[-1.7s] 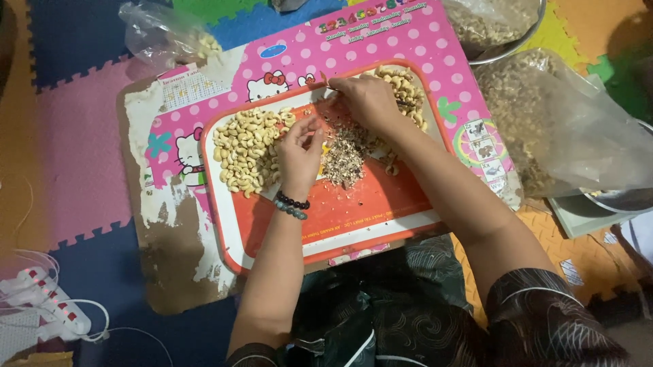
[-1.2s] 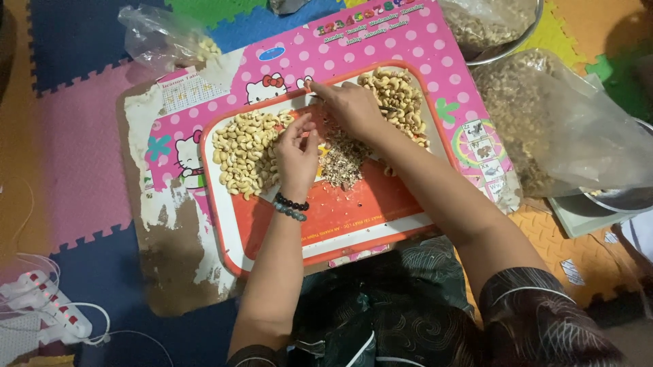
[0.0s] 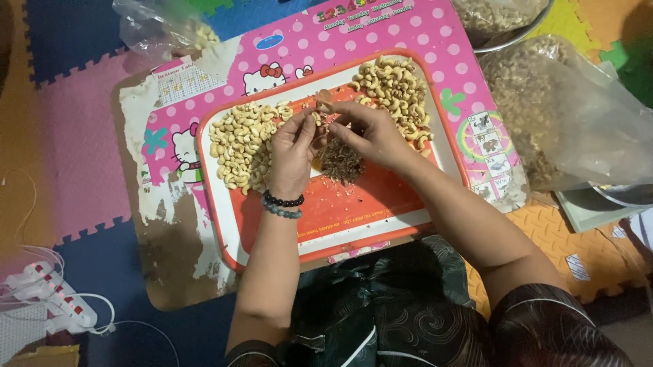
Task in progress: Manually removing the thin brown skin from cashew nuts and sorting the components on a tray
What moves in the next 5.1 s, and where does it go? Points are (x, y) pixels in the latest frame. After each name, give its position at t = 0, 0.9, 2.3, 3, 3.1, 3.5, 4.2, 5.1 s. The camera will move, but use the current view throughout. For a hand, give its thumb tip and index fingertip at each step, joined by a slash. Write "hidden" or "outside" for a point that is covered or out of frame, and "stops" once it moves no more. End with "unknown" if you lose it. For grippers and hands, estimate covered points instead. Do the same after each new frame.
small peeling knife: (323, 99) (323, 97) (325, 109) (327, 100) (328, 102) (324, 110) (325, 101) (338, 94)
left hand: (310, 119)/(316, 110) (308, 115)/(311, 104) (326, 129)/(318, 116) (321, 127)/(316, 115) (320, 127)/(316, 117) (323, 127)/(319, 120) (314, 120)/(320, 116) (315, 119)/(320, 116)
right hand: (333, 127)/(326, 110) (326, 131)/(321, 109) (337, 126)/(328, 119) (329, 126)/(324, 110) (332, 130)/(326, 117) (339, 123)/(327, 119) (335, 123)/(327, 114) (348, 114)/(340, 105)

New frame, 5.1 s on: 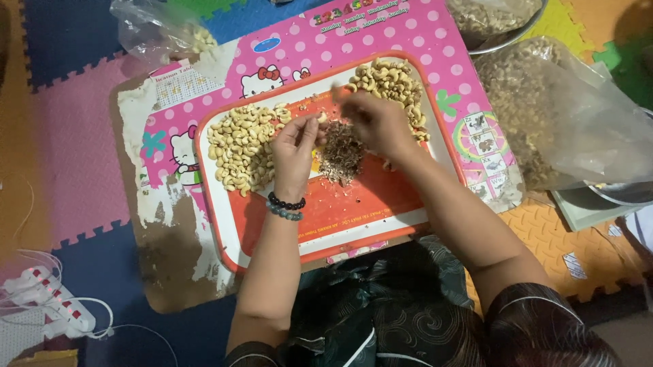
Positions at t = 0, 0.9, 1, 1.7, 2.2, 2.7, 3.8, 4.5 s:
small peeling knife: (338, 94) (335, 85) (322, 95) (324, 102) (336, 84) (341, 76) (344, 74) (322, 102)
cashew nut: hidden (336, 119) (333, 118) (318, 117) (328, 118) (326, 120) (332, 121) (314, 113)
left hand: (314, 119)/(320, 115) (333, 129)/(329, 118) (335, 127)/(329, 116) (314, 123)/(313, 116) (324, 127)/(324, 119) (320, 125)/(321, 117) (326, 125)/(330, 120) (309, 122)/(308, 114)
right hand: (347, 113)/(339, 104) (345, 122)/(332, 90) (338, 123)/(326, 98) (334, 128)/(327, 112) (326, 122)/(333, 91) (330, 126)/(337, 83) (332, 122)/(336, 77) (330, 128)/(324, 113)

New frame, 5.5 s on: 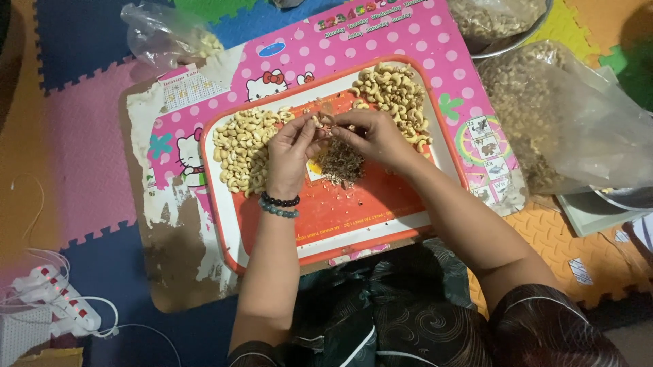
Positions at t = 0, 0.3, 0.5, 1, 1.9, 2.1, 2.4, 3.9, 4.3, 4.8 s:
left hand: (311, 123)/(314, 116) (310, 124)/(315, 116) (311, 124)/(315, 117) (314, 127)/(316, 124) (314, 123)/(317, 113) (314, 122)/(316, 113) (315, 121)/(317, 113) (312, 121)/(316, 111) (315, 122)/(319, 113) (327, 130)/(326, 119)

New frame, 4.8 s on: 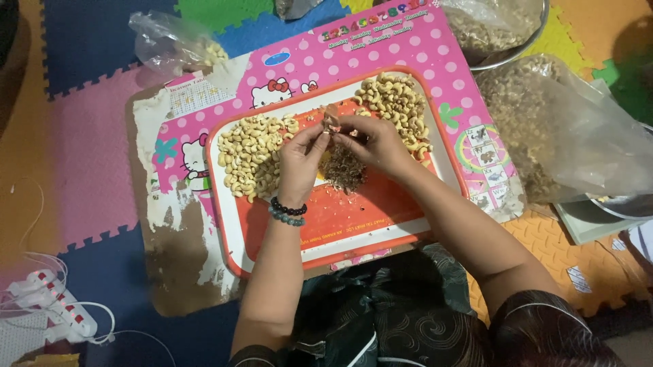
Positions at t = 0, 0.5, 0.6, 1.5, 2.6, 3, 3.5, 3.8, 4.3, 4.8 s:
small peeling knife: (332, 111) (326, 125) (327, 122) (330, 110) (326, 119) (325, 118) (326, 114) (330, 111) (401, 47) (353, 94)
left hand: (327, 135)/(326, 124) (328, 136)/(330, 132) (325, 136)/(329, 130) (326, 136)/(323, 128) (315, 128)/(316, 123) (315, 129)/(322, 130) (315, 127)/(323, 130) (314, 127)/(321, 126) (329, 140)/(322, 123) (308, 133)/(302, 116)
right hand: (335, 136)/(329, 123) (342, 134)/(335, 132) (340, 133)/(334, 129) (340, 132)/(335, 123) (334, 139)/(329, 127) (333, 138)/(328, 125) (332, 137)/(328, 123) (338, 133)/(335, 121) (394, 86)/(400, 53) (360, 117)/(355, 94)

